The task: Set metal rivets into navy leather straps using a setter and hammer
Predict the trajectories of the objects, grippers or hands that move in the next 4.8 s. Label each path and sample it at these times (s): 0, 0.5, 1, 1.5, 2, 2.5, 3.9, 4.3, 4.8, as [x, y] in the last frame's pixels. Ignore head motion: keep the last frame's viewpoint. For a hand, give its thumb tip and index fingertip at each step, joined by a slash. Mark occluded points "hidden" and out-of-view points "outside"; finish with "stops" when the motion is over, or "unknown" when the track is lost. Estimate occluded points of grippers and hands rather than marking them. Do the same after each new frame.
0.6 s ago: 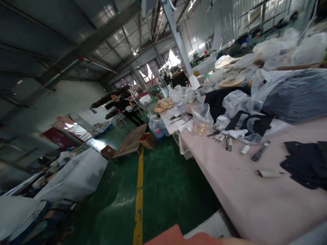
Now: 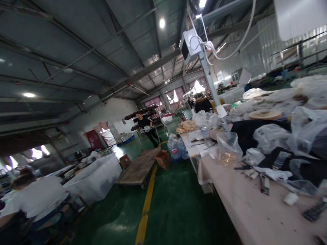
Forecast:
steel punch tool: hidden hidden hidden outside [271, 221] [260, 219] [235, 211] [228, 206] [215, 200]
thin metal rod: hidden hidden hidden hidden [315, 221] [272, 208] [276, 215] [272, 216] [247, 209]

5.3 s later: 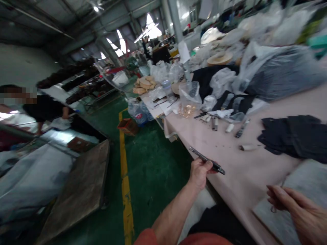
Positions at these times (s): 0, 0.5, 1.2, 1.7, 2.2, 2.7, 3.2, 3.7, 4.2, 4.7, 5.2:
steel punch tool: [207, 161] [295, 175] [326, 190] [324, 191] [326, 192] outside outside outside outside outside outside
thin metal rod: [277, 197] outside outside stops
left hand: [212, 161]/[212, 161] [323, 193]/[302, 183] outside outside outside outside outside outside outside outside outside
right hand: [274, 186]/[269, 190] outside outside outside outside outside outside outside outside outside outside

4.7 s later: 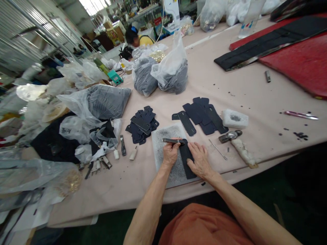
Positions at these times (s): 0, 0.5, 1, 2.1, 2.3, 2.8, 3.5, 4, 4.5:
steel punch tool: [173, 140] [174, 140] [180, 138] [183, 136] [183, 136] [183, 137] [184, 141] [182, 137] [179, 138]
ball-peen hammer with wrapped handle: [237, 144] [237, 144] [237, 144] [234, 148] [236, 116] [202, 109] [193, 139] [236, 138] [238, 142]
right hand: [190, 159]/[188, 145] [190, 159]/[188, 144] [190, 159]/[188, 144] [230, 153]/[232, 151] [227, 140]/[229, 117] [206, 137]/[200, 106] [202, 152]/[185, 135] [237, 145]/[237, 136] [186, 155]/[187, 143]

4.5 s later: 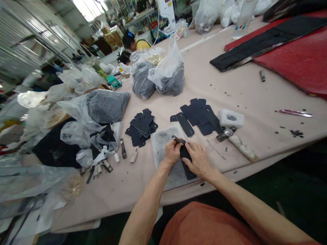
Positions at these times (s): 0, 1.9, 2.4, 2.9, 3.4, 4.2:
steel punch tool: [178, 140] [168, 142] [169, 141] [168, 141] [166, 144] [171, 149]
navy leather strap piece: [188, 162] [188, 162] [188, 162] [188, 162] [188, 160] [182, 148]
left hand: [181, 143]/[183, 141] [173, 143]/[175, 143] [175, 143]/[176, 141] [175, 143]/[176, 142] [173, 146]/[175, 144] [177, 152]/[179, 150]
right hand: [185, 156]/[186, 144] [196, 154]/[198, 153] [260, 197]/[257, 195] [188, 163]/[192, 156] [190, 151]/[191, 151] [191, 160]/[187, 146]

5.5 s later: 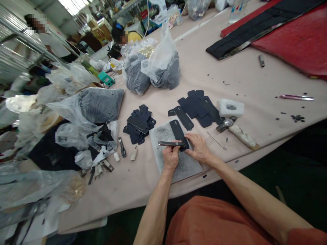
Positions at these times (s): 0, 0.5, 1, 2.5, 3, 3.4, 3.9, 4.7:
steel punch tool: [171, 144] [172, 144] [171, 144] [180, 140] stops
right hand: [186, 149]/[184, 136] [186, 150]/[184, 137] [186, 149]/[184, 138] [187, 149]/[184, 138] [187, 149]/[184, 138] [187, 149]/[184, 138] [195, 144]/[194, 132] [232, 144]/[233, 140]

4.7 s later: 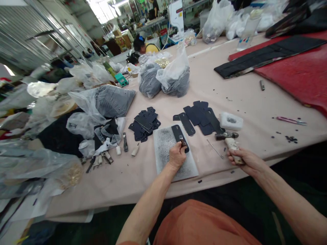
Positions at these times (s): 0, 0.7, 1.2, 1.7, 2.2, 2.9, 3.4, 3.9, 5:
steel punch tool: [183, 143] [184, 143] [185, 144] [184, 143] [184, 141] [184, 143] [178, 141] hidden [161, 148]
ball-peen hammer with wrapped handle: [232, 145] [212, 128] [195, 136] [194, 132] [193, 128] [227, 135] [240, 145] stops
navy leather strap piece: [180, 138] [180, 138] [180, 138] [180, 138] [180, 138] [180, 138] [180, 138] [179, 139] [171, 141]
right hand: [229, 152]/[230, 149] [212, 140]/[211, 128] [207, 145]/[194, 129] unknown

